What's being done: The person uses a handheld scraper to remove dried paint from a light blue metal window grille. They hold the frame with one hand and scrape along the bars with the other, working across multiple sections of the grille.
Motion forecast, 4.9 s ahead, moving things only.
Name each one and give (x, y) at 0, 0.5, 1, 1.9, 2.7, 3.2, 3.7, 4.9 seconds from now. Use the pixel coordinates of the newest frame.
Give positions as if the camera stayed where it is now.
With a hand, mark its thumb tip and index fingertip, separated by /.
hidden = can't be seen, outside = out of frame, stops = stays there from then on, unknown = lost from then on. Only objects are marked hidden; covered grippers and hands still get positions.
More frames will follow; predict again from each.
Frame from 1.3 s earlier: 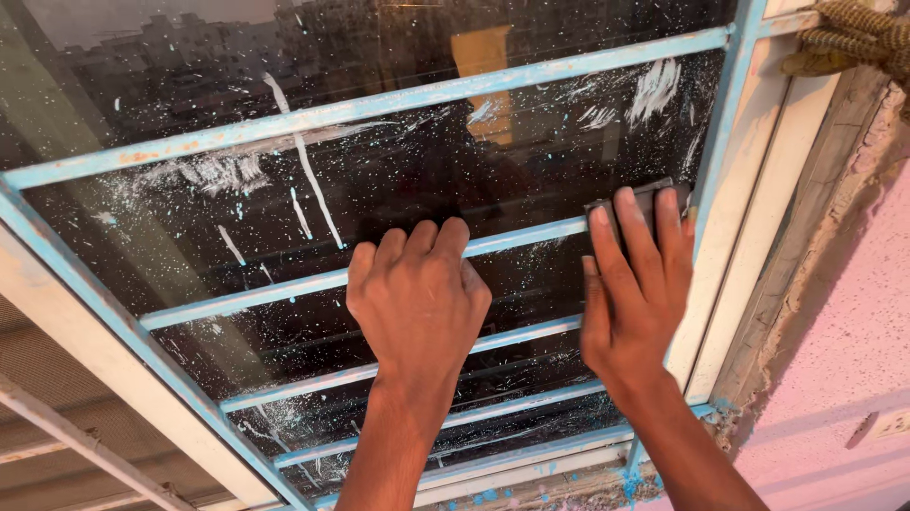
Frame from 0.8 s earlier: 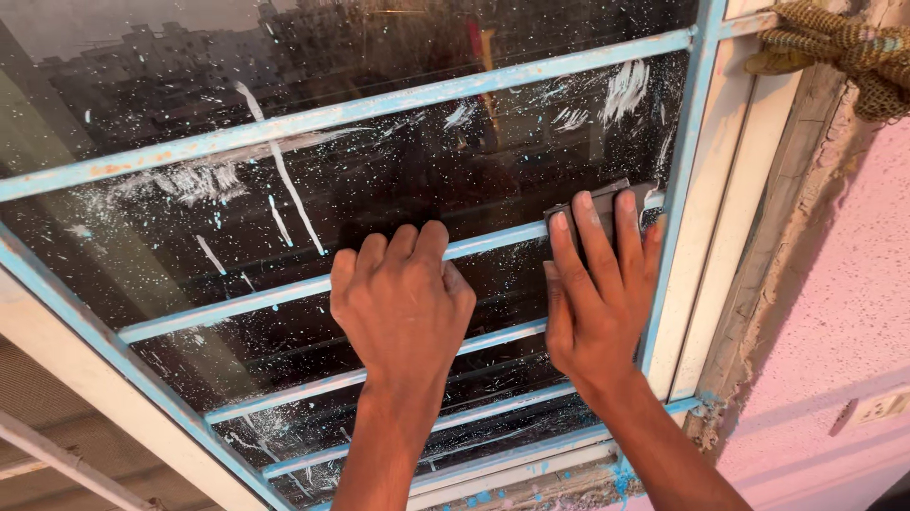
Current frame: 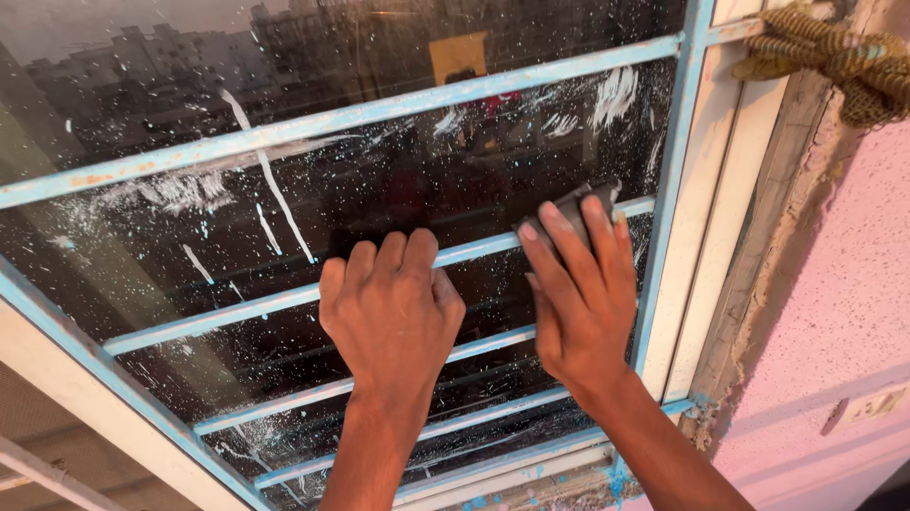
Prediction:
dark gray sandpaper scraper: (572, 219) (566, 241) (555, 246) (518, 251) (575, 235) (560, 239) (549, 236) (568, 238)
left hand: (416, 272)/(424, 261) (414, 272)/(423, 258) (414, 269)/(420, 262) (423, 270)/(421, 262) (427, 272)/(422, 261) (430, 269)/(393, 275) (441, 264)/(395, 278) (443, 271)/(397, 278)
right hand: (541, 271)/(528, 229) (559, 272)/(531, 228) (540, 271)/(525, 230) (480, 259)/(489, 232) (539, 254)/(537, 230) (529, 252)/(529, 237) (503, 251)/(511, 232) (547, 273)/(513, 244)

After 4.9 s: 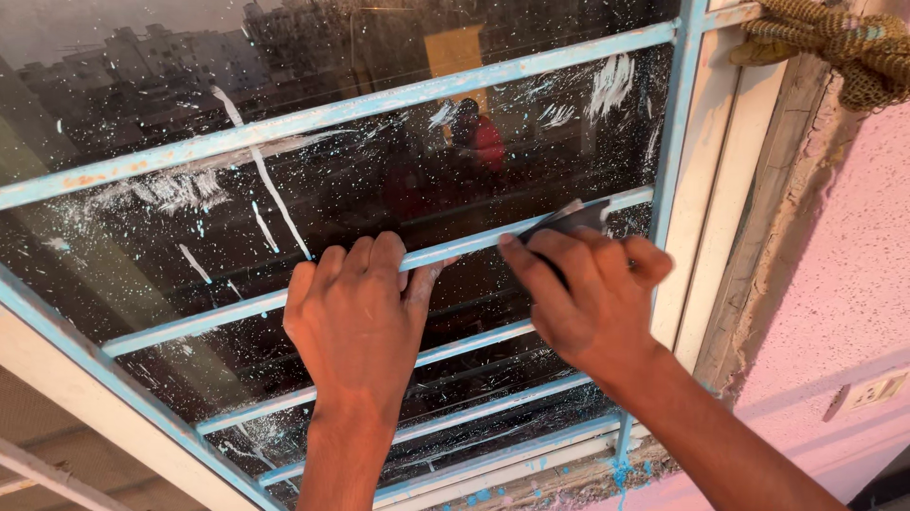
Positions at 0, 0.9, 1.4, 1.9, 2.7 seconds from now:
dark gray sandpaper scraper: (566, 230) (543, 234) (524, 239) (529, 214) (466, 262)
left hand: (441, 266)/(395, 274) (439, 265)/(397, 274) (432, 263)/(398, 273) (439, 262)/(400, 270) (415, 276)/(386, 275)
right hand: (545, 266)/(511, 237) (539, 259)/(504, 233) (512, 248)/(483, 236) (491, 264)/(485, 202) (462, 291)/(439, 238)

